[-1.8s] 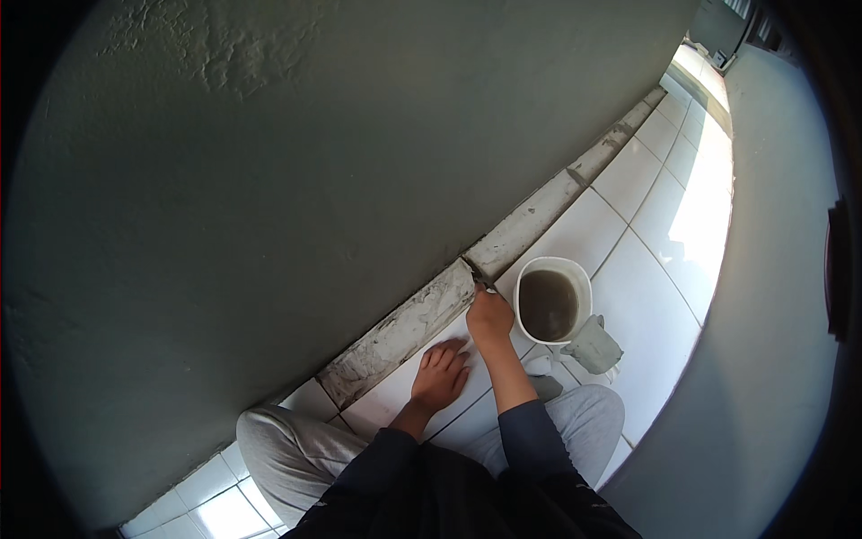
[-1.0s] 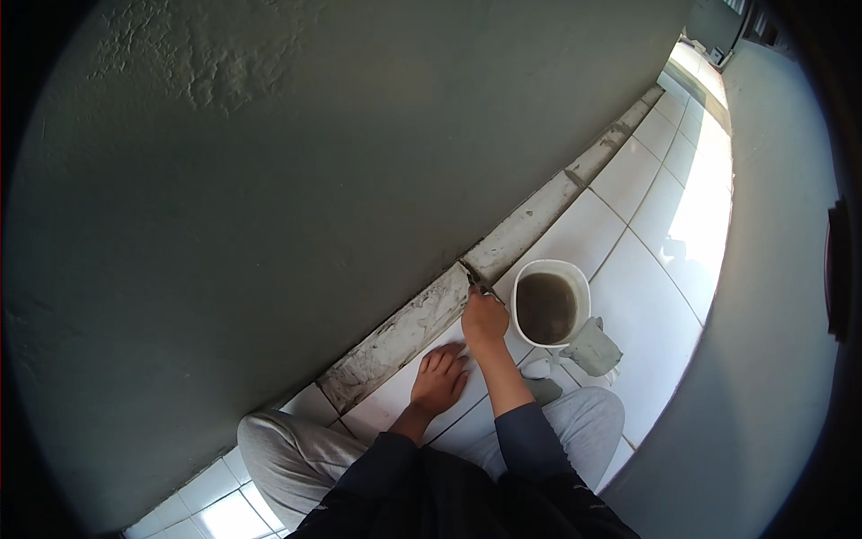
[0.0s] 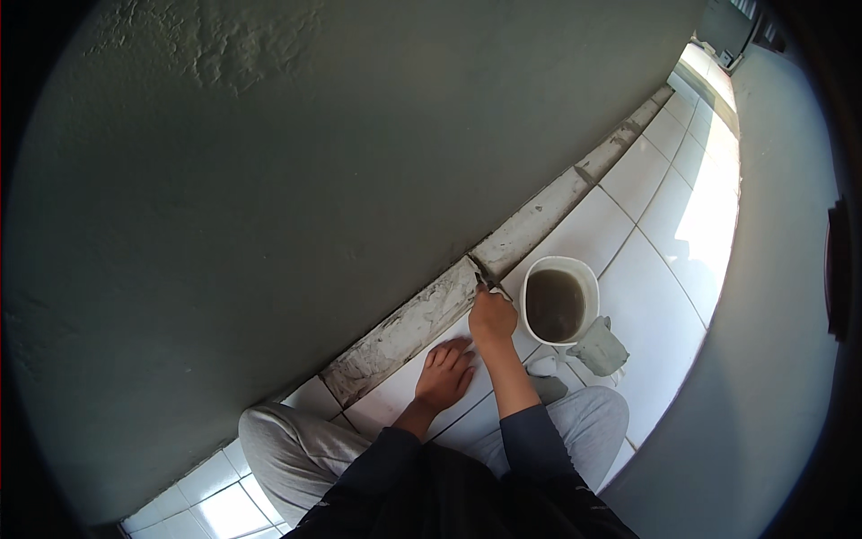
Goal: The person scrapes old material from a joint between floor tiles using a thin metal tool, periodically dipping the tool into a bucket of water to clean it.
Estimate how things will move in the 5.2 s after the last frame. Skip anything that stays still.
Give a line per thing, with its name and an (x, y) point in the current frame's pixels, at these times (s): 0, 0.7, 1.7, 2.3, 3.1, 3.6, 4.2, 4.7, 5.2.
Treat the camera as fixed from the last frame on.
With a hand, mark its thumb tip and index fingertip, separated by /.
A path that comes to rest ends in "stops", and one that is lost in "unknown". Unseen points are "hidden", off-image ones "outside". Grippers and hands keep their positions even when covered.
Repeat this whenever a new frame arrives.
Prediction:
thin metal scraping tool: (481, 282) (482, 274) (464, 278) (437, 298) (415, 316) (429, 306) (424, 309) (467, 288) (476, 296)
right hand: (483, 292)/(483, 294) (485, 288)/(485, 289) (473, 292)/(473, 289) (455, 311)/(453, 306) (431, 337)/(427, 330) (438, 330)/(436, 323) (445, 322)/(442, 315) (472, 314)/(469, 305) (480, 312)/(483, 307)

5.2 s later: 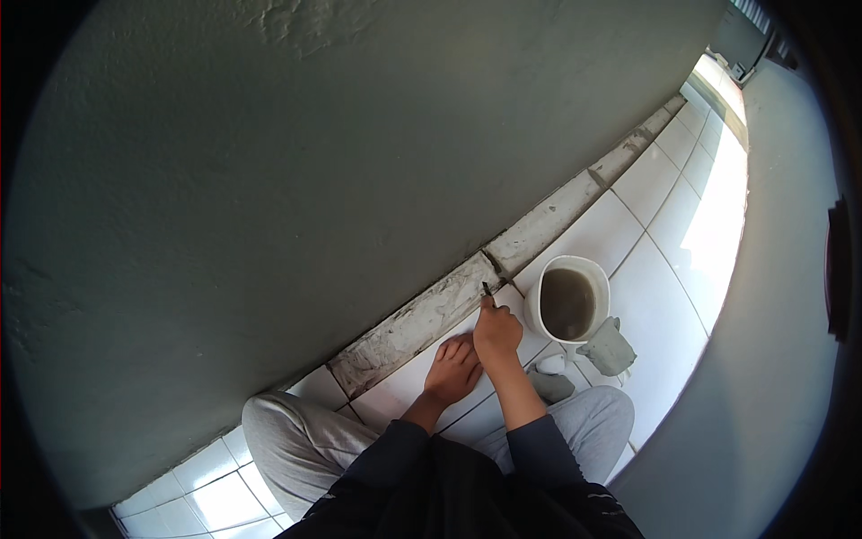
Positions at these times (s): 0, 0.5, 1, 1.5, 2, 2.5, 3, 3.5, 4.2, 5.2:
thin metal scraping tool: (488, 291) (497, 282) (493, 269) (489, 264) (491, 304) (569, 315) (556, 297) (466, 294) (469, 295) (484, 278)
left hand: (482, 366)/(484, 347) (483, 366)/(484, 346) (483, 365)/(484, 347) (482, 365)/(483, 346) (475, 332)/(484, 328) (513, 360)/(522, 366) (551, 316)/(567, 318) (459, 312)/(456, 303) (449, 321)/(462, 298) (475, 300)/(480, 281)
right hand: (491, 307)/(494, 303) (496, 298)/(499, 300) (494, 286)/(494, 289) (492, 286)/(490, 283) (500, 331)/(508, 303) (581, 321)/(580, 316) (563, 336)/(572, 317) (526, 318)/(530, 309) (467, 374)/(469, 361) (477, 382)/(487, 376)

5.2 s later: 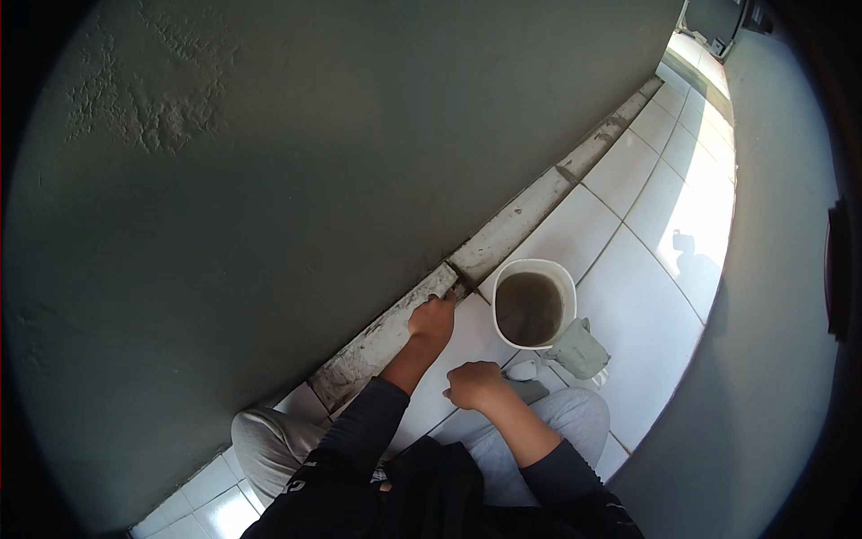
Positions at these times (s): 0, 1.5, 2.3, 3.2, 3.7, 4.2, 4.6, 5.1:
thin metal scraping tool: (451, 290) (454, 286) (453, 284) (454, 282) (445, 276) (447, 282) (444, 281) (438, 313)
left hand: (443, 312)/(448, 293) (447, 308)/(446, 293) (449, 303)/(445, 294) (451, 303)/(446, 296) (444, 300)/(442, 291) (443, 301)/(441, 293) (436, 301)/(436, 290) (432, 328)/(424, 315)
right hand: (447, 393)/(458, 386) (454, 375)/(462, 364) (455, 377)/(466, 369) (455, 377)/(464, 366) stops

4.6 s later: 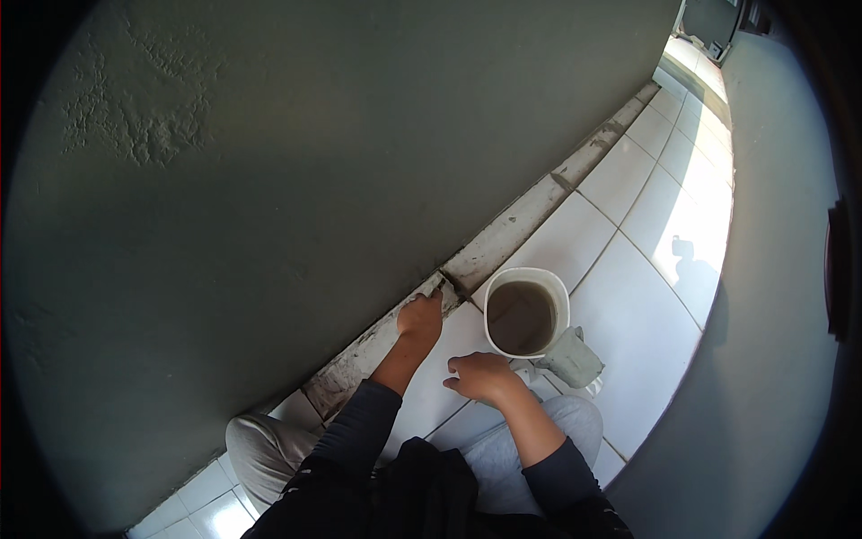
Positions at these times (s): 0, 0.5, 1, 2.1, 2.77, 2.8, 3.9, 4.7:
thin metal scraping tool: (438, 288) (431, 321) (431, 311) (439, 313) (447, 297) (447, 296) (450, 299) hidden
left hand: (429, 308)/(429, 298) (425, 335)/(417, 322) (421, 324)/(415, 324) (432, 324)/(437, 315) (435, 318)/(440, 301) (436, 318)/(440, 302) (437, 317)/(442, 310) unknown

